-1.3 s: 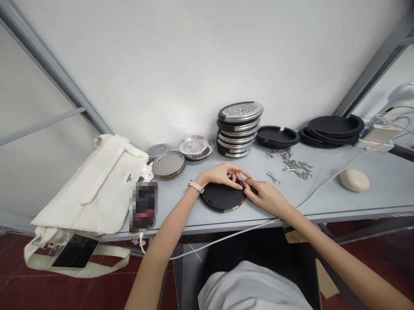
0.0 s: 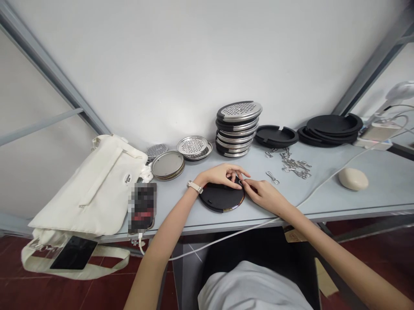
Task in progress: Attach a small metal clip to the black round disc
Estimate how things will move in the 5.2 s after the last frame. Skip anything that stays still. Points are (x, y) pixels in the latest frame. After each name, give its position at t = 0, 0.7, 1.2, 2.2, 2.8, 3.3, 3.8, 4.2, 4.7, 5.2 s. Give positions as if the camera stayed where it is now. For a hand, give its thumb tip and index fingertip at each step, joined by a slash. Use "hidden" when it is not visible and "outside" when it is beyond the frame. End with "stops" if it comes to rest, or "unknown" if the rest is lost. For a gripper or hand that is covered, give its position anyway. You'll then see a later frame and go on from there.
left hand: (242, 189)/(252, 176) (241, 190)/(242, 182) (242, 190)/(241, 182) (241, 189)/(242, 179) (239, 188)/(232, 180) (239, 189)/(231, 181) (238, 189)/(231, 181) (239, 189)/(233, 182) (238, 188)/(234, 182) (237, 189)/(239, 179)
right hand: (243, 184)/(244, 193) (243, 185)/(244, 195) (244, 185)/(247, 196) (243, 185)/(245, 191) (244, 184)/(239, 183) (242, 188)/(239, 185) (241, 187)/(241, 185) (242, 188)/(242, 186) (244, 181)/(244, 177) (245, 182)/(240, 181)

